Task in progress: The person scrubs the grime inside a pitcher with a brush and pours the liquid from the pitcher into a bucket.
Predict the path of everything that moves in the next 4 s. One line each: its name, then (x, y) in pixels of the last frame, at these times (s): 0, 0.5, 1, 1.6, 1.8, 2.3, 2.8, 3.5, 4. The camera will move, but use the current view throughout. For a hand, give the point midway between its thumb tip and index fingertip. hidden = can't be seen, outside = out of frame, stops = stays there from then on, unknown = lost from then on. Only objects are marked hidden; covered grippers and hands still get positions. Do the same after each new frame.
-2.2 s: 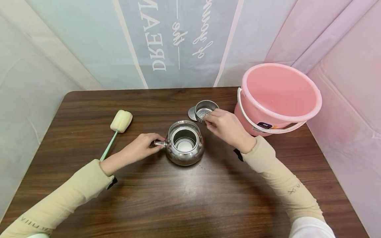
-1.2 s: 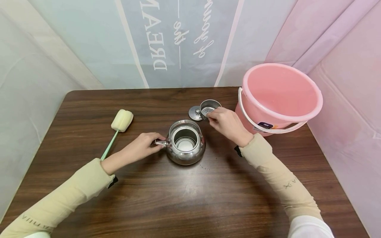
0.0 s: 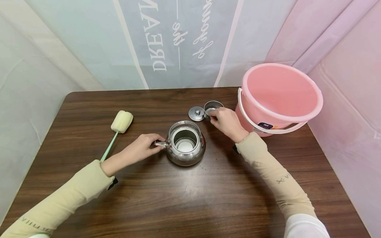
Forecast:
right hand: (216, 119) (218, 119) (216, 120) (216, 118) (215, 118) (214, 115) (211, 118) (210, 128) (208, 133)

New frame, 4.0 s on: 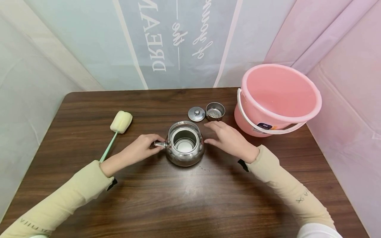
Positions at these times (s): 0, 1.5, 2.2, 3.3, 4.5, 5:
left hand: (165, 146) (166, 146) (165, 146) (157, 141) (123, 138) (111, 141)
right hand: (208, 134) (196, 144) (194, 143) unknown

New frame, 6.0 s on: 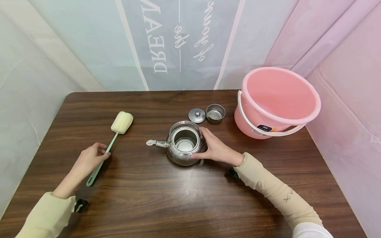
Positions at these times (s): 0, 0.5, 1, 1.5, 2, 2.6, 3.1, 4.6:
sponge brush with green handle: (114, 139) (114, 139) (114, 139) (112, 138) (109, 135) (108, 130) (109, 125) (126, 122)
left hand: (107, 152) (107, 154) (107, 155) (103, 150) (100, 144) (100, 136) (100, 131) (117, 128)

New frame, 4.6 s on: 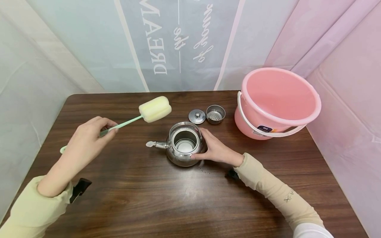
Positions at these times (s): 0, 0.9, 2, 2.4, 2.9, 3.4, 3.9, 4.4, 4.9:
sponge brush with green handle: (126, 124) (137, 127) (147, 133) (149, 134) (153, 136) (156, 137) (159, 136) (160, 137) (165, 138)
left hand: (117, 129) (129, 134) (140, 136) (142, 137) (146, 137) (141, 136) (149, 134) (153, 134) (159, 136)

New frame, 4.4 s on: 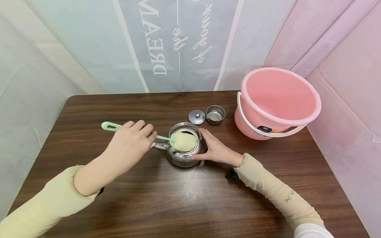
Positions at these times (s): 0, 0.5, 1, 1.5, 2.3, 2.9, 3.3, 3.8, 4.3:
sponge brush with green handle: (160, 138) (165, 138) (169, 140) (172, 139) (173, 136) (170, 135) (169, 137) (169, 141) (171, 143)
left hand: (152, 135) (158, 136) (164, 137) (166, 137) (167, 135) (165, 132) (164, 135) (163, 140) (165, 140)

